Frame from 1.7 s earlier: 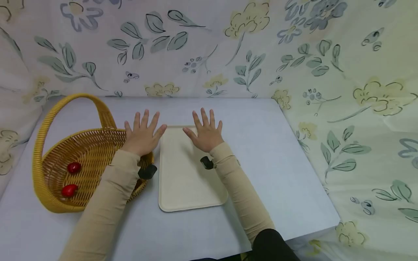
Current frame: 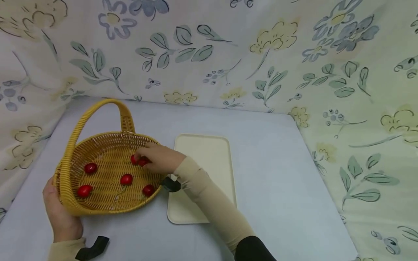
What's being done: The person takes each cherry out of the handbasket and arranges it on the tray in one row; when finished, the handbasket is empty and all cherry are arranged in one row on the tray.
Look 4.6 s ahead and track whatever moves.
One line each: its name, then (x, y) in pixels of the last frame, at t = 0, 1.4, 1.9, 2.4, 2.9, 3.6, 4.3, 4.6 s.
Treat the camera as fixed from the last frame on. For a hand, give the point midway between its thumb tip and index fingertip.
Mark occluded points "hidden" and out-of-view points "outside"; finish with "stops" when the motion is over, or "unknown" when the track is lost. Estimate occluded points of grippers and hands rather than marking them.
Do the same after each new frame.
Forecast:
red cherry: (143, 162) (181, 149) stops
red cherry: (135, 159) (135, 159) (135, 159) (135, 159) (134, 159) (152, 143) (190, 148) (190, 149)
right hand: (141, 164) (178, 150) (176, 150) (163, 137) (127, 157) (146, 146) (187, 148) (188, 149)

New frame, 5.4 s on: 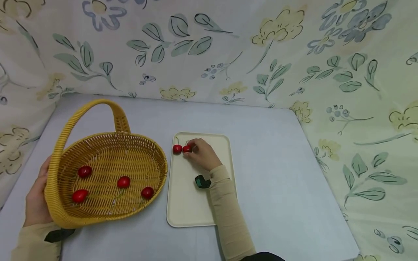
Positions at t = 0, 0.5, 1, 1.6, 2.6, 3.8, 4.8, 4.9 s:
red cherry: (123, 183) (123, 183) (123, 183) (120, 184) (192, 135) (197, 149) stops
right hand: (184, 150) (185, 144) (119, 170) (116, 187) (188, 137) (196, 151) (128, 152) (111, 161)

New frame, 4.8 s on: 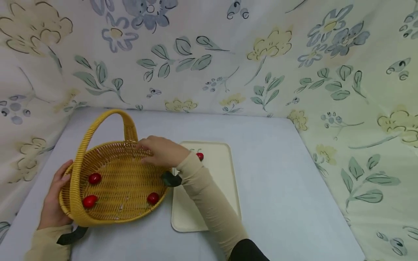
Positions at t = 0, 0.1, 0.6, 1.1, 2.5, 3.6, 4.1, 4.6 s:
red cherry: (95, 179) (95, 179) (95, 179) (93, 180) (214, 152) (207, 156) stops
right hand: (136, 156) (120, 165) (95, 180) (88, 185) (209, 152) (205, 157) (205, 154) (116, 179)

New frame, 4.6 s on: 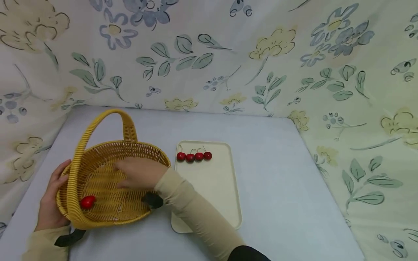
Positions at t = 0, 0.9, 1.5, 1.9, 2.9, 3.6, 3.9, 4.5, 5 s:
red cherry: (88, 202) (85, 201) (86, 202) (89, 205) (223, 150) (216, 155) stops
right hand: (115, 180) (93, 216) (85, 208) (88, 210) (217, 148) (213, 156) (212, 156) (212, 154) (153, 182)

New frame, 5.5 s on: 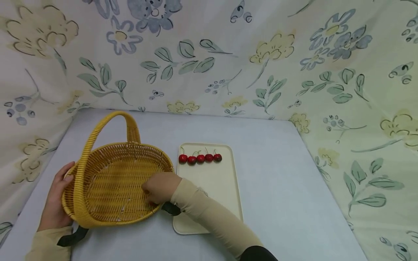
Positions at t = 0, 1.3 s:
right hand: (146, 200) (217, 150)

